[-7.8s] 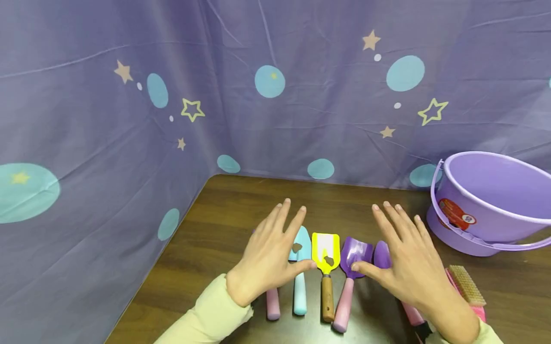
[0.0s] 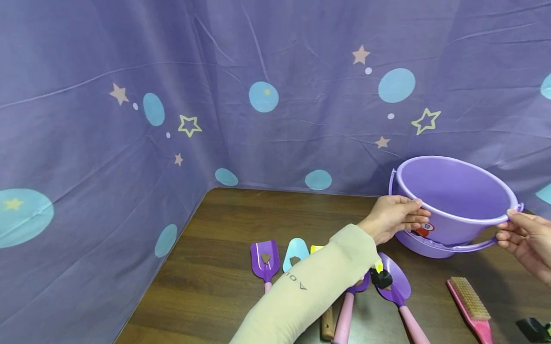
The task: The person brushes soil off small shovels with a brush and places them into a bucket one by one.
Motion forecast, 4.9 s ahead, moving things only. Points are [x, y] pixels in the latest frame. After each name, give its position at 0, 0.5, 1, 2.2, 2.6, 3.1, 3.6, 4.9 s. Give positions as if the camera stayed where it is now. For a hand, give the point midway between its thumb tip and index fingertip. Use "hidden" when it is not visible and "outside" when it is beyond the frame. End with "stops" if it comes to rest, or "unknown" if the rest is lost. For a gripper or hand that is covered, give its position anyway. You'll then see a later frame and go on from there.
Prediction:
purple plastic bucket: [453, 205] [444, 204] [433, 203] [401, 199] [394, 198] [385, 196] [377, 196] [355, 196]
left hand: [416, 205] [409, 204] [398, 202] [371, 201] [364, 200] [355, 200] [346, 200] [323, 200]

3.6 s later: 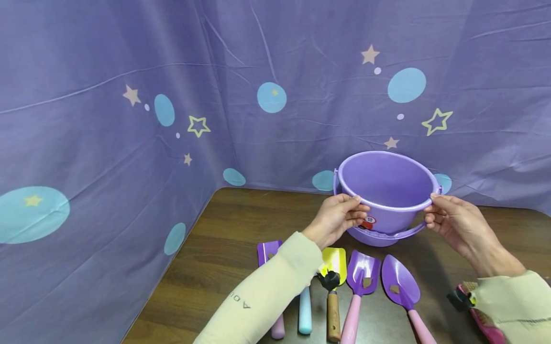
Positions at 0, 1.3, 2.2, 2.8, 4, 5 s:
purple plastic bucket: [386, 198] [363, 197] [354, 196] stops
left hand: [354, 201] [331, 200] [320, 200] [316, 200] [309, 215] [284, 253]
right hand: [424, 199] [399, 197] [387, 196] [382, 195] [397, 214] [433, 252]

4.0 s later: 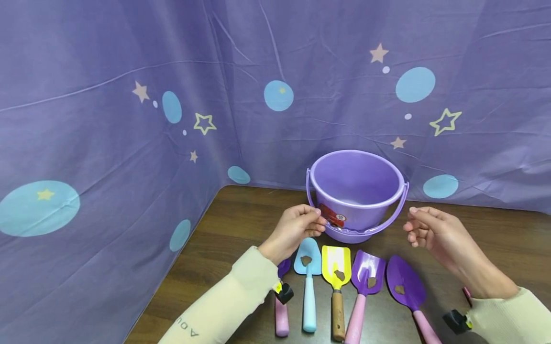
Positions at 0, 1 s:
left hand: [315, 214] [290, 252]
right hand: [405, 214] [440, 252]

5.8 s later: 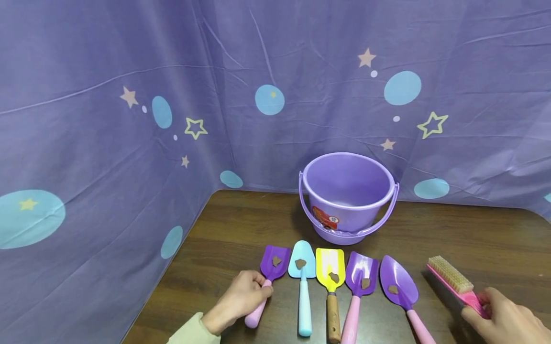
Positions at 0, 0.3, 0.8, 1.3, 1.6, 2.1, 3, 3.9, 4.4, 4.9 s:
pink scrub brush: hidden [434, 277] [393, 270] [360, 270] [346, 265] [314, 251] [284, 238] [278, 249] [276, 247] [275, 252]
purple square shovel with pink handle: [268, 281] [267, 274] [270, 267] [272, 267] [272, 267] [271, 267] [267, 265] [262, 266] [257, 261] [255, 263]
left hand: [264, 290] [264, 282] [269, 276] [269, 276] [269, 275] [269, 273] [263, 270] [255, 273] [249, 268] [246, 271]

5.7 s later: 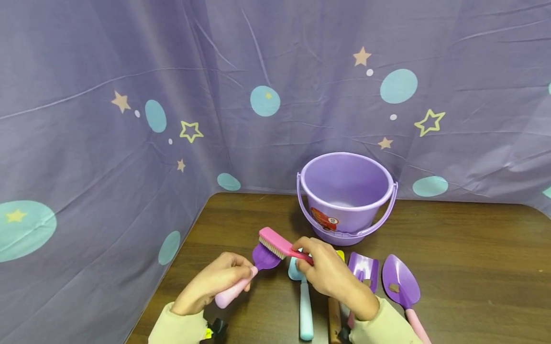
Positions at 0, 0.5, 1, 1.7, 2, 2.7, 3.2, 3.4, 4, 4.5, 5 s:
pink scrub brush: [282, 246] [270, 261] [282, 252] [286, 236] [277, 254] [291, 242] [294, 232] [292, 231] [290, 231] [287, 231] [277, 245]
purple square shovel with pink handle: [255, 269] [255, 269] [255, 271] [255, 270] [255, 270] [256, 269] [255, 265] [255, 263] [252, 255] [254, 256] [256, 258]
left hand: [246, 276] [245, 278] [246, 279] [245, 279] [245, 278] [248, 277] [248, 272] [249, 269] [245, 263] [247, 265] [247, 268]
right hand: [288, 256] [280, 270] [288, 261] [292, 248] [285, 260] [297, 252] [301, 244] [300, 244] [297, 244] [294, 244] [286, 257]

